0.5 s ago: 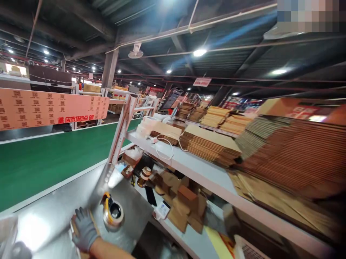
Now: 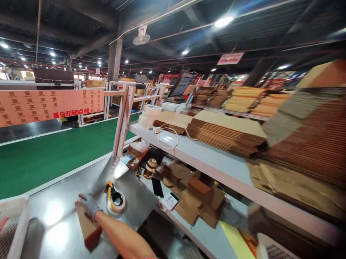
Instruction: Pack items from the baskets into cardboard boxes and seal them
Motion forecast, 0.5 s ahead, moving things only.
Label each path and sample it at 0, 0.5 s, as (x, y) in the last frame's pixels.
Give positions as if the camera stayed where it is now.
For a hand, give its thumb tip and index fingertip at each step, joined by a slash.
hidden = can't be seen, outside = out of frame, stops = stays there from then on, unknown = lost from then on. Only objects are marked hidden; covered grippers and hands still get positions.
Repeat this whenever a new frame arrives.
small cardboard box with white label: (89, 224) (97, 214)
right hand: (71, 199)/(71, 200) (112, 214)/(107, 222)

